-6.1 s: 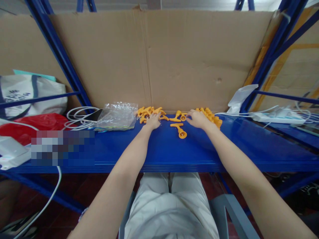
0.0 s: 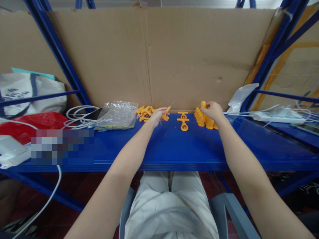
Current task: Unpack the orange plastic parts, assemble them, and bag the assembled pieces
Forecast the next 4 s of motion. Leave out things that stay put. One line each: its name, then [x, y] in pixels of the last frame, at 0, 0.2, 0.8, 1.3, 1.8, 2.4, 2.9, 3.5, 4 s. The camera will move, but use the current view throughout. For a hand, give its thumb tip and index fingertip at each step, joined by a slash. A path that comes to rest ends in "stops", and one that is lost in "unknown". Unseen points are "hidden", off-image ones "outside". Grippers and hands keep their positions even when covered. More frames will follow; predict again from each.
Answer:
orange bell-shaped sleeve: [204, 104] [205, 115] [203, 118] [198, 111] hidden hidden hidden hidden hidden
orange T-handle corkscrew: [183, 120] [183, 120] [183, 120] [183, 120] [183, 120] [181, 120] [180, 120] [176, 120] [170, 112]
orange bell-shaped sleeve: [184, 127] [184, 127] [184, 127] [184, 127] [184, 127] [184, 125] [182, 126] [184, 122] [181, 114]
left hand: [166, 111]/[168, 108] [165, 110]/[165, 105] [164, 111]/[164, 107] [164, 114]/[166, 113] [162, 115]/[162, 112] [163, 117]/[161, 113] [166, 121]/[165, 114] [165, 122]/[162, 114] [172, 118]/[174, 110]
right hand: [201, 108]/[203, 109] [204, 118]/[205, 118] [202, 123]/[203, 123] [198, 113]/[198, 115] [188, 117]/[188, 119] [181, 129]/[180, 129] [179, 126]/[180, 124] [180, 123]/[177, 125] [183, 117]/[178, 112]

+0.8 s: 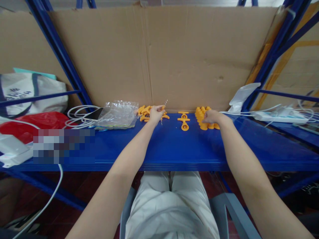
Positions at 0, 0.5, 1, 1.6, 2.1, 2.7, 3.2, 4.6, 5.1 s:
orange bell-shaped sleeve: [204, 118] [198, 110] hidden hidden hidden hidden hidden hidden hidden
orange T-handle corkscrew: [183, 119] [183, 119] [183, 119] [182, 120] [180, 120] [176, 120] [171, 111] [169, 116] [170, 116]
orange bell-shaped sleeve: [185, 126] [185, 126] [185, 126] [184, 125] [183, 126] [184, 121] [182, 114] [198, 112] [198, 115]
left hand: [164, 111]/[164, 107] [165, 114]/[167, 112] [163, 115]/[163, 112] [163, 116]/[162, 112] [166, 121]/[166, 114] [166, 121]/[163, 113] [173, 118]/[174, 110] [167, 117]/[168, 116] [167, 117]/[169, 114]
right hand: [202, 122]/[203, 123] [199, 113]/[199, 115] [188, 117]/[188, 119] [182, 129]/[180, 128] [179, 126]/[180, 124] [181, 123]/[178, 125] [184, 116]/[178, 112] [194, 113]/[196, 113] [197, 119]/[195, 118]

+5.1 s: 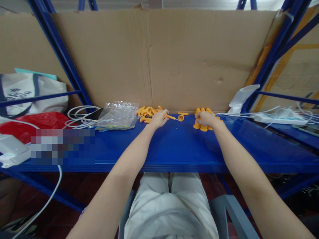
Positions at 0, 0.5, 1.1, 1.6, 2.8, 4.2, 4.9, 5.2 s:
orange T-handle corkscrew: [169, 117] [174, 117] [181, 112] [178, 107] hidden hidden hidden hidden
orange T-handle corkscrew: [183, 114] [183, 114] [183, 114] [183, 114] [183, 114] [175, 118] stops
left hand: [167, 118]/[169, 115] [171, 118]/[176, 113] [183, 121]/[180, 125] [178, 116]/[177, 118] [154, 116]/[155, 117] [176, 120]/[176, 120] stops
right hand: [197, 120]/[194, 119] [176, 121]/[171, 119] [179, 117]/[176, 117] [181, 117]/[175, 112] [179, 123]/[178, 118] [181, 108]/[185, 112] [180, 119]/[180, 118] [183, 117]/[181, 114]

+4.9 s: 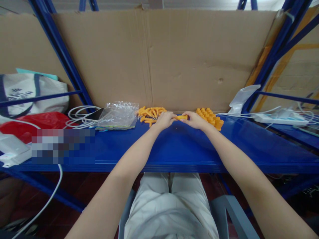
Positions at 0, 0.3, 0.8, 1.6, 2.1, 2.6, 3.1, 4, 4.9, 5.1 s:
orange T-handle corkscrew: [174, 118] [174, 117] [173, 125] [172, 125] [171, 125] [174, 120] [175, 119] [168, 114] hidden hidden
orange bell-shaped sleeve: [183, 118] [182, 116] [183, 115] [183, 114] [183, 114] [179, 120] [183, 117] [194, 118] [193, 121] [192, 122]
left hand: [175, 119]/[175, 121] [177, 119]/[177, 120] [184, 121]/[178, 124] [183, 117]/[183, 121] [183, 118]/[181, 122] [176, 121]/[175, 123] [176, 120]/[176, 121] [167, 114]/[169, 113] [159, 116]/[156, 112] [160, 117]/[157, 112]
right hand: [180, 119]/[180, 118] [184, 117]/[181, 114] [188, 113]/[181, 113] [187, 110]/[181, 110] [185, 111]/[180, 110] [179, 120]/[175, 118] [185, 115]/[181, 116] [193, 116]/[191, 114] [193, 116]/[193, 116] [189, 117]/[187, 115]

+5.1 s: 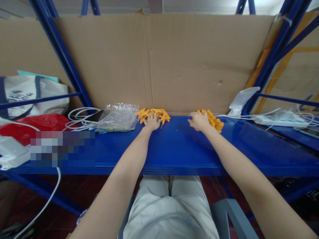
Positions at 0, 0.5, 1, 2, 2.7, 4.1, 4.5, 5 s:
orange T-handle corkscrew: hidden hidden hidden hidden hidden [165, 120] [167, 125] [171, 123]
orange bell-shaped sleeve: hidden hidden hidden hidden hidden [195, 125] [188, 127] [187, 125]
left hand: [160, 119]/[157, 114] [160, 118]/[160, 113] [146, 112]/[144, 105] [120, 112]/[111, 105] [161, 123]/[164, 122] [164, 114]/[165, 113] [171, 116]/[169, 120] [172, 130]/[170, 127]
right hand: [189, 119]/[187, 117] [181, 130]/[176, 128] [180, 131]/[176, 128] [181, 131]/[176, 128] [180, 131]/[176, 128] [194, 119]/[192, 120] [186, 125]/[183, 120] [184, 130]/[184, 126]

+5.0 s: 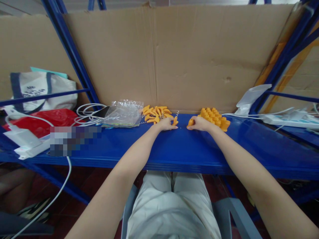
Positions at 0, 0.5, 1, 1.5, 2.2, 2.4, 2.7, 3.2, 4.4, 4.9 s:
orange bell-shaped sleeve: [191, 123] [191, 121] [195, 120] [194, 120] [193, 120] [194, 120] [194, 120] [193, 119] [188, 116] [188, 117]
left hand: [176, 128]/[174, 125] [179, 128]/[176, 127] [174, 126]/[173, 125] [174, 124]/[173, 123] [173, 122]/[172, 119] [173, 121]/[173, 119] [173, 121]/[172, 119] [174, 120]/[173, 119] [175, 118]/[175, 115] [175, 118]/[175, 115]
right hand: [188, 128]/[189, 124] [191, 126]/[190, 123] [196, 122]/[191, 120] [196, 122]/[190, 120] [194, 124]/[189, 121] [194, 124]/[189, 120] [194, 123]/[189, 119] [193, 122]/[187, 118] [189, 115]/[189, 112] [189, 114]/[188, 115]

